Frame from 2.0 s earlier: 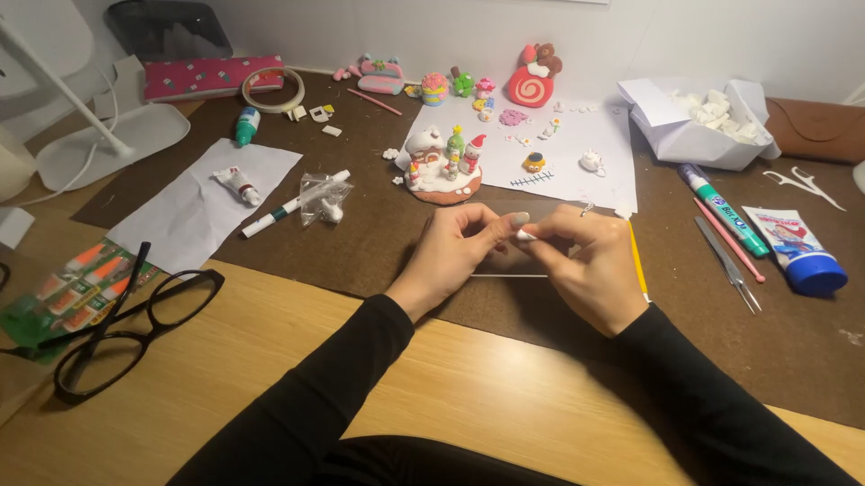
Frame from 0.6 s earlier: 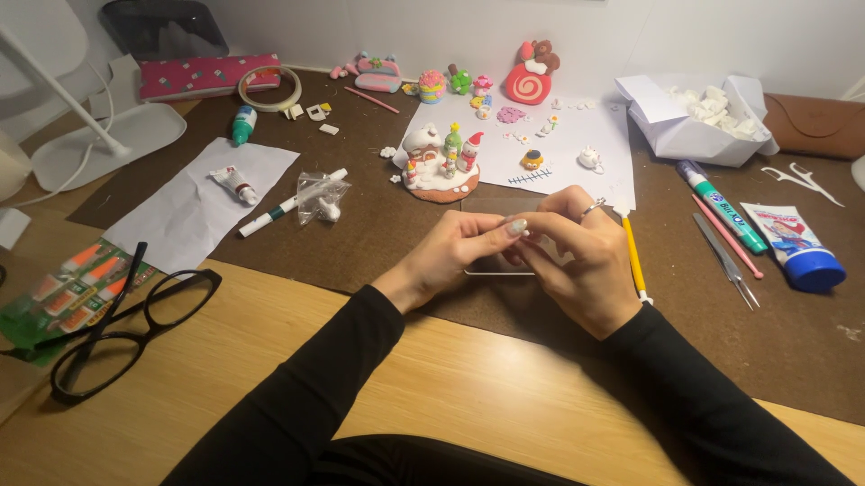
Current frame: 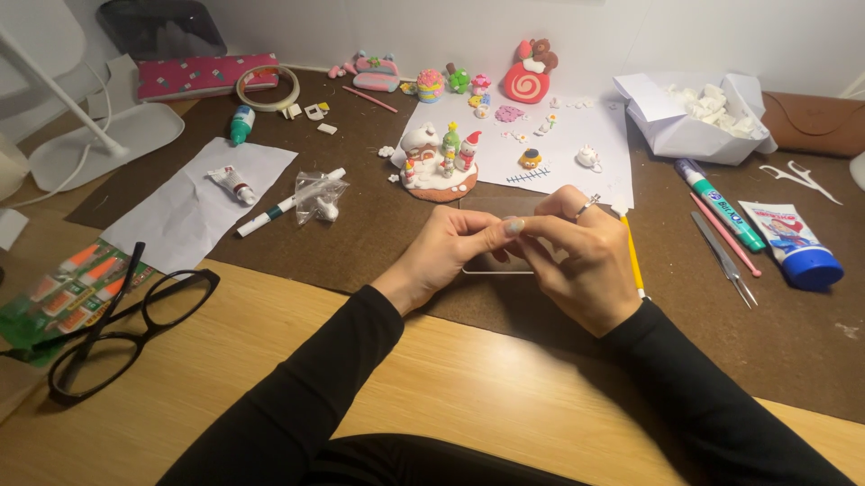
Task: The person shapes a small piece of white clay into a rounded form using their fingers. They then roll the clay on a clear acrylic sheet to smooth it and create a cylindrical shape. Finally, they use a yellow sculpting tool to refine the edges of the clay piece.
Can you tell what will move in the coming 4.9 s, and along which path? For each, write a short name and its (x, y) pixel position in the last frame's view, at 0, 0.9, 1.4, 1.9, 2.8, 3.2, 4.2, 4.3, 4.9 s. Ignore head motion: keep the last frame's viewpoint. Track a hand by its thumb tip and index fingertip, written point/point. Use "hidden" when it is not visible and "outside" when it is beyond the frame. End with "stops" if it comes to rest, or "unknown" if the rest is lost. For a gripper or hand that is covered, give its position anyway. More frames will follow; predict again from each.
left hand: (526, 224)/(530, 245) (506, 211)/(519, 229) (517, 222)/(527, 239) (514, 216)/(519, 229) (525, 240)/(531, 221) (515, 241)/(527, 206) (501, 215)/(501, 205) (501, 219)/(501, 211) (516, 227)/(513, 213)
right hand: (520, 231)/(515, 232) (523, 221)/(513, 209) (519, 236)/(511, 224) (523, 228)/(517, 225) (531, 218)/(530, 206) (527, 221)/(529, 211) (524, 229)/(521, 224) (521, 226)/(520, 221) (509, 240)/(520, 212)

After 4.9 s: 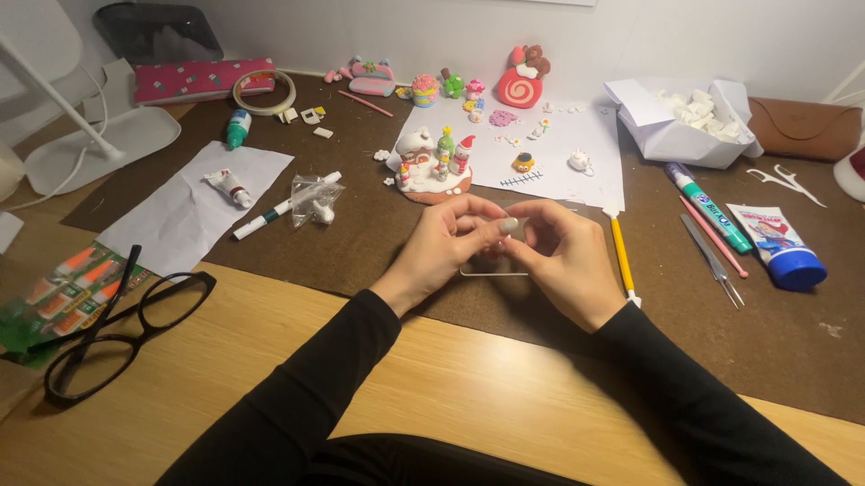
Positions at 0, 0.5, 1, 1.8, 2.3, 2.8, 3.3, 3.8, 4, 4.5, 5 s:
small piece of white clay: (511, 227) (517, 239) (514, 232) (510, 222) (510, 232) (502, 242) (494, 216) (505, 244) (504, 243) (486, 207) (510, 218)
left hand: (508, 228)/(505, 214) (512, 241)/(510, 211) (514, 237)/(523, 226) (494, 224)/(498, 234) (504, 239)/(512, 242) (506, 226)/(501, 242) (479, 191)/(486, 207) (512, 233)/(510, 241) (517, 228)/(510, 241) (454, 175)/(462, 194) (506, 223)/(509, 213)
right hand: (501, 240)/(511, 212) (510, 245)/(506, 229) (515, 242)/(521, 245) (530, 208)/(523, 230) (502, 250)/(512, 243) (505, 246)/(509, 246) (509, 245)/(502, 244) (503, 251)/(509, 233) (509, 246)/(510, 250) (520, 231)/(519, 238) (513, 238)/(500, 243)

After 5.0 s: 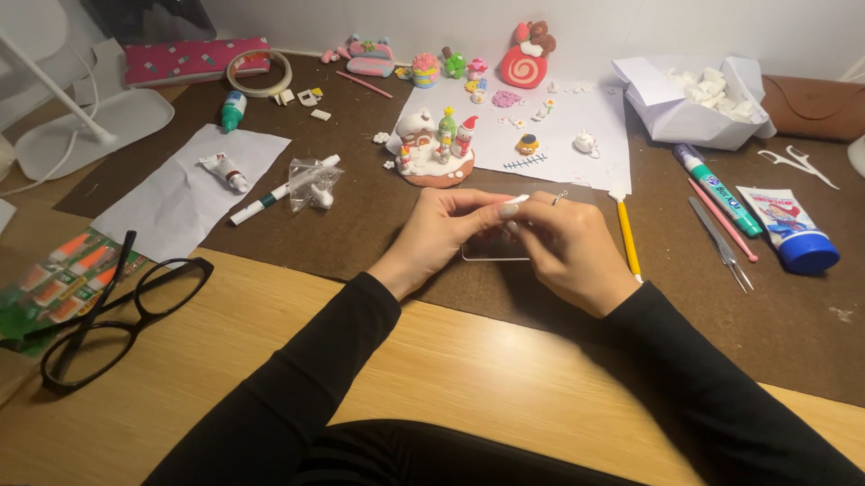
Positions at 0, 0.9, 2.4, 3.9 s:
small piece of white clay: (515, 203) (507, 214) (506, 221) (499, 201)
left hand: (511, 208)/(513, 198) (498, 202)/(496, 197) (511, 208)/(504, 198) (487, 191)/(493, 203)
right hand: (518, 223)/(504, 228) (528, 213)/(521, 199) (511, 229)/(507, 197) (521, 205)/(508, 197)

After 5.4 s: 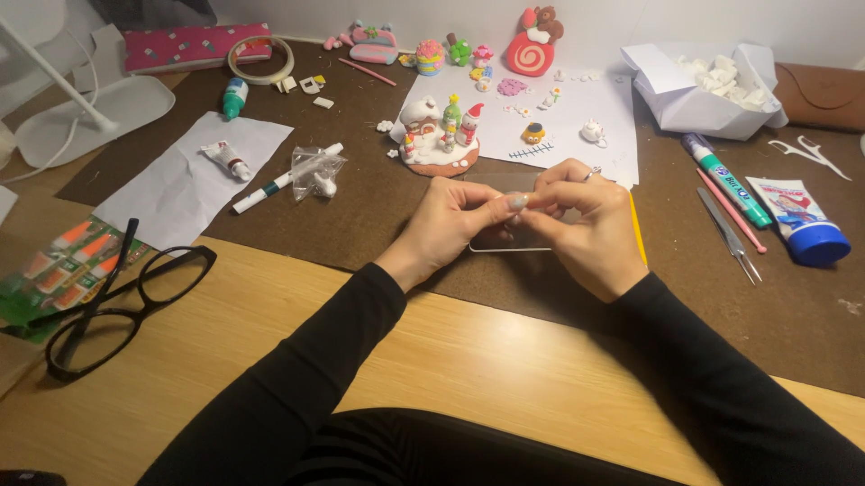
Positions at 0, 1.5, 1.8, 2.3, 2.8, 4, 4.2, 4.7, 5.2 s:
small piece of white clay: (519, 207) (508, 180) (522, 167) (517, 189) (515, 194) (513, 195) (510, 196) (493, 171) (509, 203)
left hand: (522, 201)/(523, 211) (488, 167)/(505, 186) (489, 168)/(504, 183) (512, 187)/(521, 202) (522, 190)/(527, 218) (515, 188)/(521, 220) (515, 188)/(522, 218) (481, 160)/(499, 176) (503, 178)/(522, 213)
right hand: (519, 214)/(520, 204) (532, 188)/(529, 178) (555, 164)/(554, 150) (518, 192)/(510, 178) (518, 206)/(511, 202) (505, 217)/(502, 194) (513, 208)/(509, 203) (554, 173)/(557, 137) (513, 206)/(517, 188)

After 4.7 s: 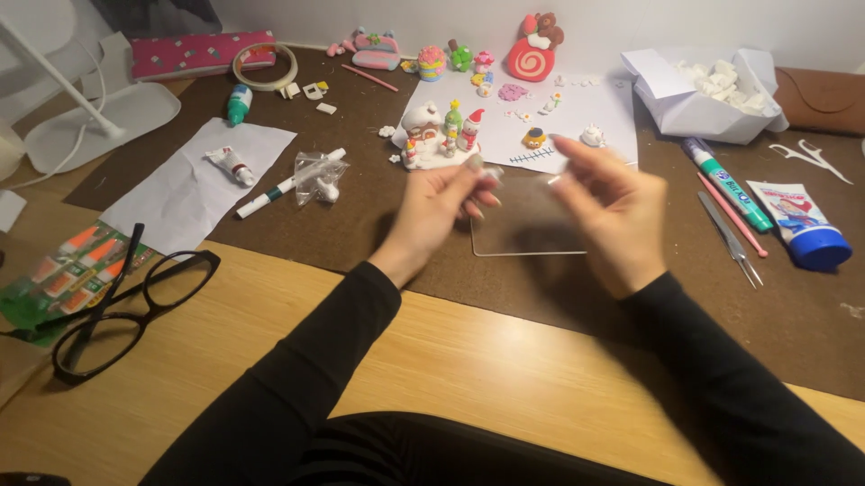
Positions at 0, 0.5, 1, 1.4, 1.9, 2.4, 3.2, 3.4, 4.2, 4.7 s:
small piece of white clay: (492, 174) (509, 206) (509, 205) (506, 217) hidden hidden (502, 196) (503, 196) (500, 193) (511, 193)
left hand: (480, 163)/(499, 179) (502, 182)/(521, 216) (510, 187)/(519, 201) (508, 199)/(494, 215) (511, 211)/(522, 208) (520, 214)/(529, 223) (503, 185)/(513, 191) (505, 185)/(517, 196) (495, 171)/(493, 197) (512, 183)/(523, 199)
right hand: (552, 176)/(556, 140) (513, 209)/(516, 191) (507, 215)/(492, 179) (498, 222)/(496, 194) (490, 234)/(482, 191) (511, 217)/(515, 216) (506, 203)/(501, 186) (515, 205)/(511, 179) (520, 196)/(520, 192) (524, 197)/(516, 186)

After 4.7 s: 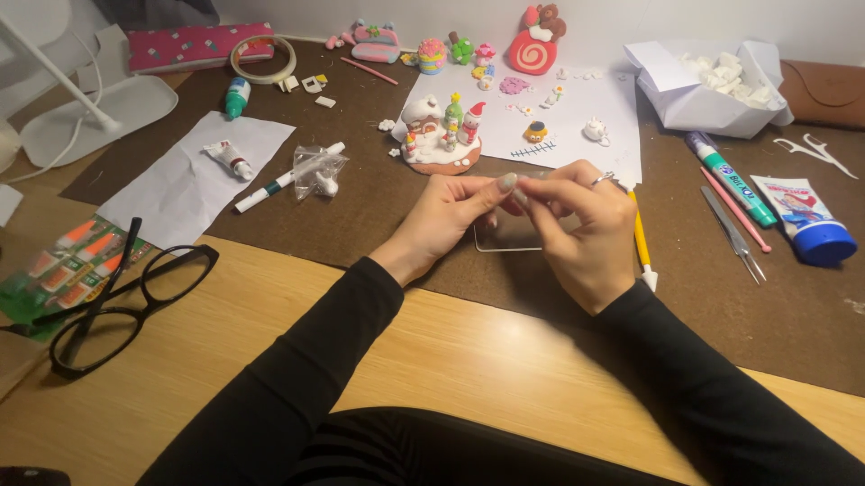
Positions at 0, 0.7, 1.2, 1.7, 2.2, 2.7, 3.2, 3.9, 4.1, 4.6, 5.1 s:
left hand: (515, 179)/(526, 196) (520, 194)/(526, 191) (502, 177)/(502, 186) (518, 194)/(518, 205) (499, 169)/(497, 186) (526, 189)/(528, 199) (508, 171)/(502, 185) (523, 193)/(526, 195) (515, 190)/(517, 195) (495, 169)/(513, 173) (516, 193)/(522, 194)
right hand: (527, 193)/(518, 182) (523, 199)/(520, 184) (529, 197)/(526, 190) (516, 207)/(512, 186) (534, 190)/(530, 181) (519, 202)/(521, 183) (522, 196)/(522, 186) (521, 201)/(522, 184) (518, 196)/(519, 184) (535, 186)/(545, 159) (523, 198)/(523, 184)

